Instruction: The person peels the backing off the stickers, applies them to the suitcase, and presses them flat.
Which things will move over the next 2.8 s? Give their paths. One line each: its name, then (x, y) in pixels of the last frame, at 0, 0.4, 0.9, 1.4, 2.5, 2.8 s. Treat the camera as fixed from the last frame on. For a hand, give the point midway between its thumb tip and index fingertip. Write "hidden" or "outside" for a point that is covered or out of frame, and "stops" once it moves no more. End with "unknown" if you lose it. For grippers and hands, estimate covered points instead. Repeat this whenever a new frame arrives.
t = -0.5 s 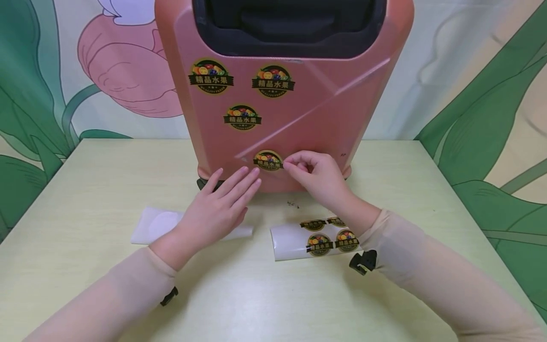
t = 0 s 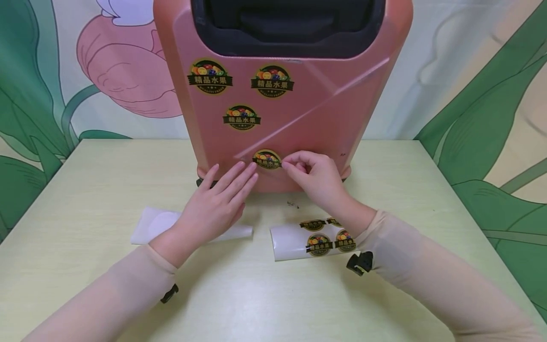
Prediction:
left hand: (253, 187) (252, 185) (252, 185) (251, 184) (260, 166) (261, 166)
right hand: (282, 165) (282, 166) (282, 165) (289, 164) (294, 69) (288, 74)

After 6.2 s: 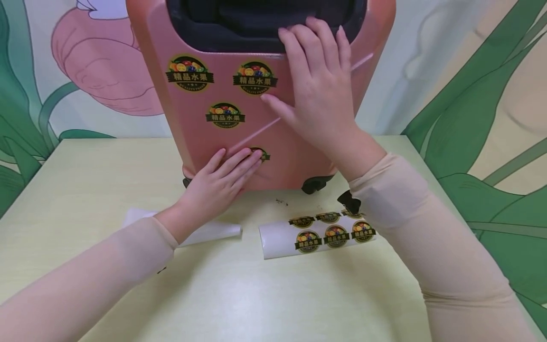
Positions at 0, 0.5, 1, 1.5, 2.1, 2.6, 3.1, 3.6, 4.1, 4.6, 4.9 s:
left hand: (255, 174) (249, 179) (259, 172) (265, 174) (259, 172) (249, 178) (246, 188) (251, 212) (251, 223) (252, 236) (253, 238)
right hand: (272, 71) (271, 70) (271, 70) (271, 70) (271, 69) (272, 69) (271, 69) (275, 104) (291, 170) (302, 204) (306, 222)

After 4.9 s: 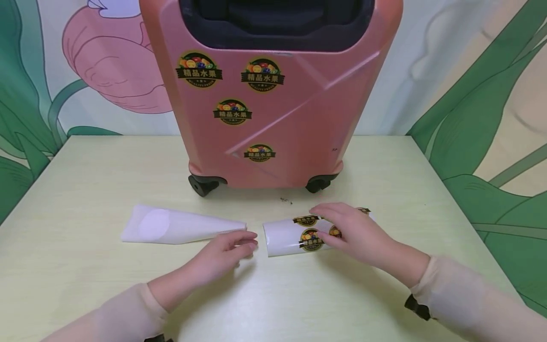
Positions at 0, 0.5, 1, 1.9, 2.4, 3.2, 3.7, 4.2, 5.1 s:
round black-and-gold fruit sticker: (312, 239) (312, 239) (312, 239) (306, 232) (304, 232) (303, 232) (302, 231) (301, 230) (303, 220)
curled white sheet of fruit stickers: (320, 233) (320, 233) (322, 231) (314, 230) (312, 230) (310, 230) (310, 230) (310, 231) (306, 232)
left hand: (258, 235) (260, 236) (266, 236) (286, 241) (292, 235) (293, 236) (292, 235) (291, 236) (287, 237)
right hand: (310, 219) (312, 236) (311, 238) (301, 230) (299, 235) (297, 237) (297, 237) (298, 236) (302, 224)

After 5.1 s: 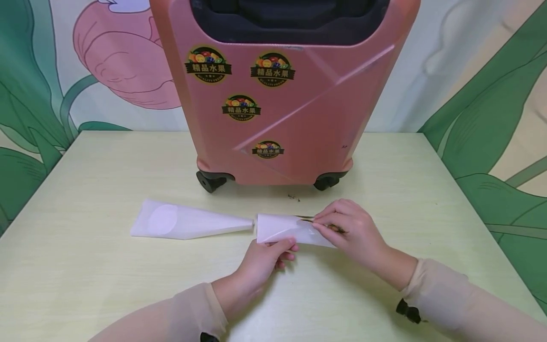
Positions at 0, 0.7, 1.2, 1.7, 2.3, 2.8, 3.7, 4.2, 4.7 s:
round black-and-gold fruit sticker: (311, 219) (312, 217) (311, 218) (307, 222) (305, 221) (304, 221) (295, 209) (296, 209) (294, 202)
left hand: (294, 235) (290, 235) (290, 243) (295, 224) (296, 221) (295, 222) (280, 213) (282, 211) (280, 204)
right hand: (310, 222) (318, 212) (317, 213) (311, 217) (309, 223) (307, 228) (310, 206) stops

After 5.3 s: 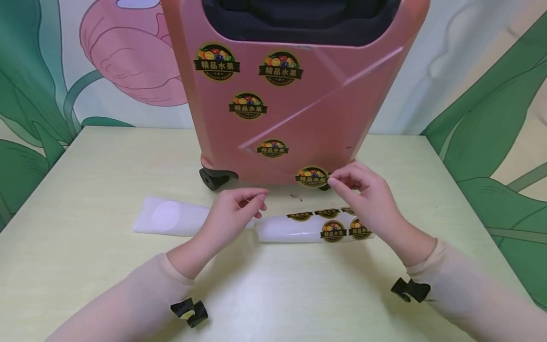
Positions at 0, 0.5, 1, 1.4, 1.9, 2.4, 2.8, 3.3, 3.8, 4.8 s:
round black-and-gold fruit sticker: (313, 177) (311, 142) (321, 126) (327, 121) stops
left hand: (268, 193) (277, 183) (284, 175) (286, 171) (288, 167) (304, 111) (314, 87) (315, 92) (316, 89) (315, 83)
right hand: (324, 181) (326, 150) (334, 136) (341, 132) stops

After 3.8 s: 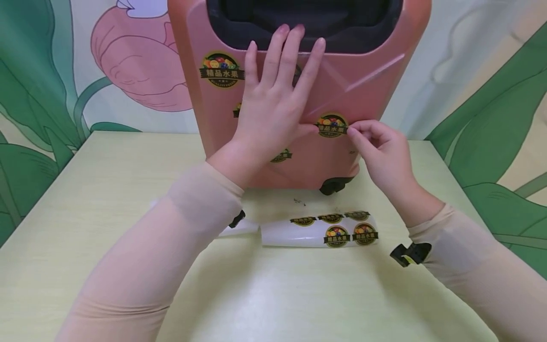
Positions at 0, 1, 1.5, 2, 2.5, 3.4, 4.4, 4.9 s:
right hand: (343, 135) (342, 134) (342, 134) (347, 135) (304, 167) (307, 160) (326, 156) (315, 157)

